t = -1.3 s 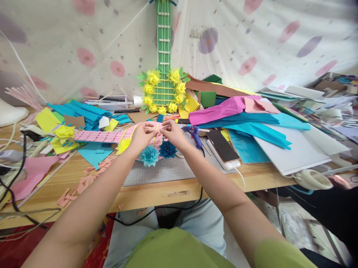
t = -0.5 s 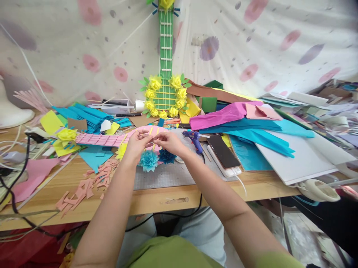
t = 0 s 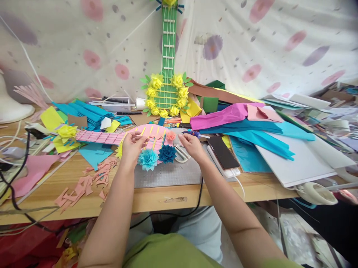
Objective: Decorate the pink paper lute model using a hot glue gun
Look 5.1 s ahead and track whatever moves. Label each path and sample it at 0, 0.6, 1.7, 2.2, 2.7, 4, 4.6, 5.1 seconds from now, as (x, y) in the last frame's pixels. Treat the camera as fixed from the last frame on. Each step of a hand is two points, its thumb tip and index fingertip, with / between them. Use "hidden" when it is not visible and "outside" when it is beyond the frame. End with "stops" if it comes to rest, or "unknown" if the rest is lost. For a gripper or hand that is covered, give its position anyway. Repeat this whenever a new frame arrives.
left hand: (147, 136)/(141, 133) (144, 135)/(137, 133) (142, 146)/(135, 145) (121, 145)/(115, 145) (116, 136)/(108, 136) (123, 119)/(121, 116) (146, 130)/(141, 124) (161, 147)/(150, 145)
right hand: (178, 135)/(184, 143) (190, 149)/(189, 147) (182, 147)/(186, 149) (182, 147)/(181, 141) (171, 143)/(172, 134) (161, 155)/(163, 136) (194, 145)/(200, 144) (190, 135)/(191, 135)

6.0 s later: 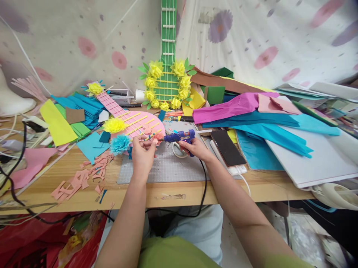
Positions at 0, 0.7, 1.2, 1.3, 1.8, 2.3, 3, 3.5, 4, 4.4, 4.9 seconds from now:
blue hot glue gun: (181, 137) (182, 137) (183, 135) (186, 132) (190, 128) (193, 130) stops
left hand: (156, 141)/(146, 138) (158, 142)/(149, 138) (160, 143)/(151, 138) (161, 143)/(151, 139) (169, 140)/(157, 141) (163, 136)/(157, 132) (160, 131)/(156, 120) (160, 141)/(169, 128) (161, 138)/(166, 126) stops
right hand: (178, 141)/(182, 150) (177, 141)/(183, 149) (179, 140)/(183, 148) (182, 136)/(184, 146) (185, 130)/(190, 130) (170, 140)/(174, 142) (173, 127)/(176, 128) (166, 145)/(172, 138) (160, 145)/(165, 136) (160, 146)/(162, 140) (158, 147)/(159, 142)

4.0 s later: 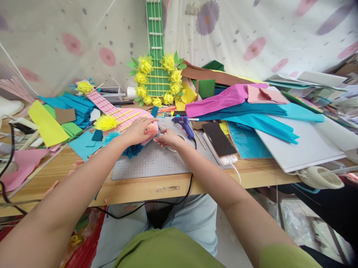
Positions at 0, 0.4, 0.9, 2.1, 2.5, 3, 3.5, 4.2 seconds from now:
left hand: (153, 133)/(158, 121) (152, 133)/(157, 122) (152, 133)/(157, 122) (151, 139)/(157, 121) (151, 139)/(159, 120) (149, 138)/(158, 120) (105, 102)/(109, 102) (142, 128)/(137, 129)
right hand: (152, 140)/(158, 131) (152, 141)/(154, 136) (150, 142)/(151, 137) (154, 137)/(156, 131) (156, 136)/(160, 128) (160, 134)/(161, 127) (175, 133)/(181, 134) (179, 129)/(184, 123)

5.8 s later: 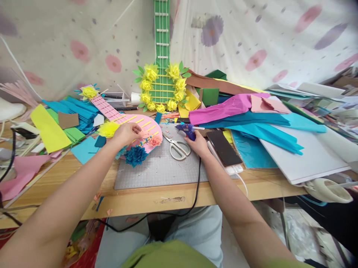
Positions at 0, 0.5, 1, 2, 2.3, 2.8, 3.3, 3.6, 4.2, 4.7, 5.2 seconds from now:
blue hot glue gun: (187, 130) (187, 130) (187, 131) (175, 136) (171, 138) (171, 138) (171, 137) (173, 137) (175, 136) (187, 130) (188, 133)
left hand: (142, 136)/(140, 132) (141, 135)/(139, 131) (141, 135)/(137, 129) (150, 142)/(144, 129) (151, 142)/(142, 128) (151, 142)/(144, 131) (151, 142)/(144, 131) (151, 142)/(145, 131) (154, 138)/(149, 132) (145, 132)/(142, 126) (140, 137)/(136, 126)
right hand: (185, 138)/(189, 135) (185, 138)/(189, 135) (185, 138)/(188, 134) (171, 143)/(171, 141) (167, 144)/(167, 141) (168, 144)/(166, 140) (168, 144)/(166, 139) (169, 143)/(168, 138) (171, 142)/(171, 138) (182, 133)/(187, 134) (162, 145)/(164, 137)

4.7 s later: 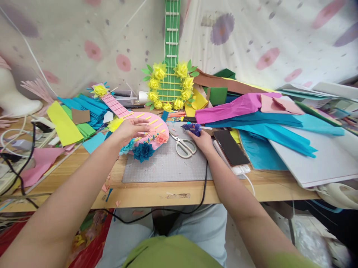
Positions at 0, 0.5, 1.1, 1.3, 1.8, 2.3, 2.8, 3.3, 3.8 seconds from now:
left hand: (153, 128)/(150, 123) (148, 134)/(144, 123) (149, 139)/(146, 129) (152, 139)/(149, 131) (156, 139)/(147, 129) (154, 137)/(145, 129) (155, 138)/(146, 130) stops
right hand: (188, 132)/(193, 133) (169, 142)/(171, 134) (160, 137)/(158, 128) (160, 138)/(161, 128) (160, 138)/(162, 129) (161, 137)/(162, 130) (161, 137)/(162, 130) (160, 137)/(162, 130) (158, 140)/(161, 130)

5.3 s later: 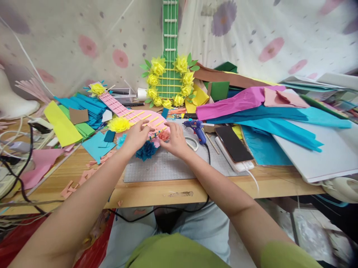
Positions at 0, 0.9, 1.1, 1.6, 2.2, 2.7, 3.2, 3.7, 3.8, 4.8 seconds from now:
blue hot glue gun: (196, 127) (196, 127) (195, 126) (195, 126) (188, 133) (186, 134) (187, 133) (190, 129) (196, 125) (198, 123)
left hand: (148, 128)/(149, 121) (153, 131)/(149, 128) (153, 131)/(150, 129) (153, 128)/(150, 126) (159, 131)/(155, 130) (163, 131)/(158, 131) (163, 132)/(158, 132) (167, 135)/(163, 130) (169, 136)/(166, 129) (159, 133)/(153, 121)
right hand: (161, 138)/(163, 125) (198, 140)/(208, 142) (195, 137)/(202, 132) (191, 130)/(194, 129) (182, 139)/(181, 134) (181, 140)/(179, 134) (182, 138)/(180, 134) (185, 134)/(185, 131) (190, 129)/(191, 128) (186, 138)/(193, 141)

